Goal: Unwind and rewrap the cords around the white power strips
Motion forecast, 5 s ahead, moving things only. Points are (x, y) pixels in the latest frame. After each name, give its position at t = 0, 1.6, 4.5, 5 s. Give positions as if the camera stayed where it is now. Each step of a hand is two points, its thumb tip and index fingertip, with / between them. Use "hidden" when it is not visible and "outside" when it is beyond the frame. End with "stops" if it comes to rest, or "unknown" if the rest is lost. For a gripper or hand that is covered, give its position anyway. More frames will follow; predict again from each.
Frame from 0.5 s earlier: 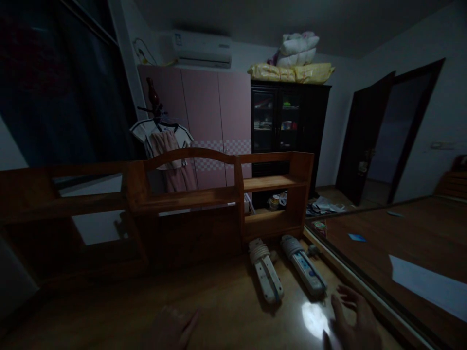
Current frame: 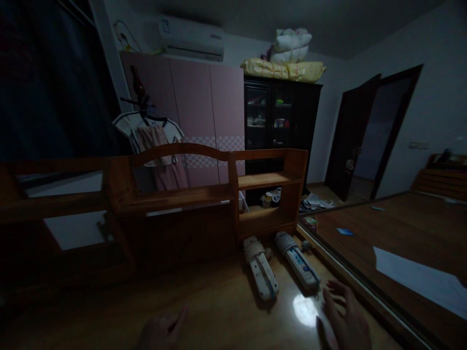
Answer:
white power strip with blue label: (297, 262) (317, 272) outside outside
left hand: (187, 314)/(189, 322) (183, 317)/(183, 332) outside unknown
right hand: (327, 294)/(329, 286) (324, 274)/(314, 267) (251, 311)/(253, 287) (253, 281)/(260, 260)

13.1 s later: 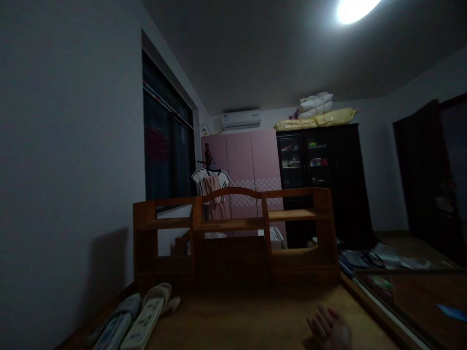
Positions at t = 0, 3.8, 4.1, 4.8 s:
plain white power strip with cord: (148, 319) (228, 286) (244, 303) (244, 304)

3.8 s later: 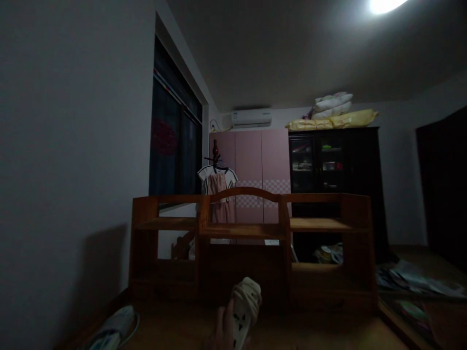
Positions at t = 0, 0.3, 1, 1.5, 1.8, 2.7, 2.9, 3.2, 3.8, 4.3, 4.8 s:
plain white power strip with cord: (242, 315) (266, 344) outside outside outside (252, 332) (256, 337) outside outside (254, 336) (259, 338)
left hand: (238, 343)/(232, 305) outside/(254, 328) outside/(264, 330) outside/(260, 326) outside outside/(243, 317) outside/(248, 319) outside/(258, 326) outside/(271, 342) outside/(246, 316) outside/(249, 318)

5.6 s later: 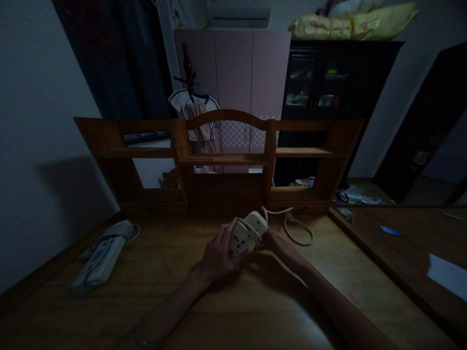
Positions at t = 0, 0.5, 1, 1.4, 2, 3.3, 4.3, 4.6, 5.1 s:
plain white power strip with cord: (246, 235) (259, 253) (260, 252) (253, 240) (239, 227) (241, 229) (229, 221) (222, 219) (228, 220)
left hand: (245, 250)/(237, 221) (248, 267)/(256, 240) (247, 266)/(260, 240) (244, 257)/(247, 225) (240, 242)/(231, 217) (240, 244)/(235, 218) (233, 233)/(222, 216) (228, 228)/(217, 216) (232, 232)/(221, 215)
right hand: (267, 229)/(255, 235) (269, 226)/(261, 226) (283, 217)/(263, 223) (294, 212)/(273, 222) (265, 236)/(267, 232) (261, 236)/(256, 236) (285, 220)/(279, 213) (285, 222)/(279, 216) (289, 220)/(288, 220)

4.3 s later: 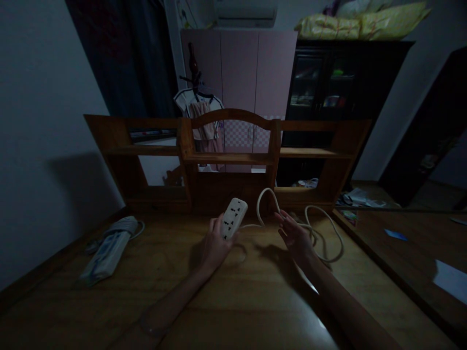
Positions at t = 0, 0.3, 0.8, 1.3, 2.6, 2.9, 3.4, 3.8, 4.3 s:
plain white power strip with cord: (232, 220) (226, 218) (231, 219) (236, 221) (241, 225) (241, 226) (253, 238) stops
left hand: (236, 232)/(225, 215) (231, 227)/(220, 214) (235, 231)/(224, 214) (239, 234)/(229, 214) (243, 239)/(236, 220) (243, 239)/(236, 220) (248, 254)/(246, 226) stops
right hand: (288, 220)/(282, 213) (288, 222)/(282, 216) (292, 220)/(291, 220) (275, 226)/(273, 226) (274, 228)/(274, 222) (272, 229)/(269, 226) (267, 238)/(269, 220) (271, 232)/(270, 227) (270, 233)/(269, 227)

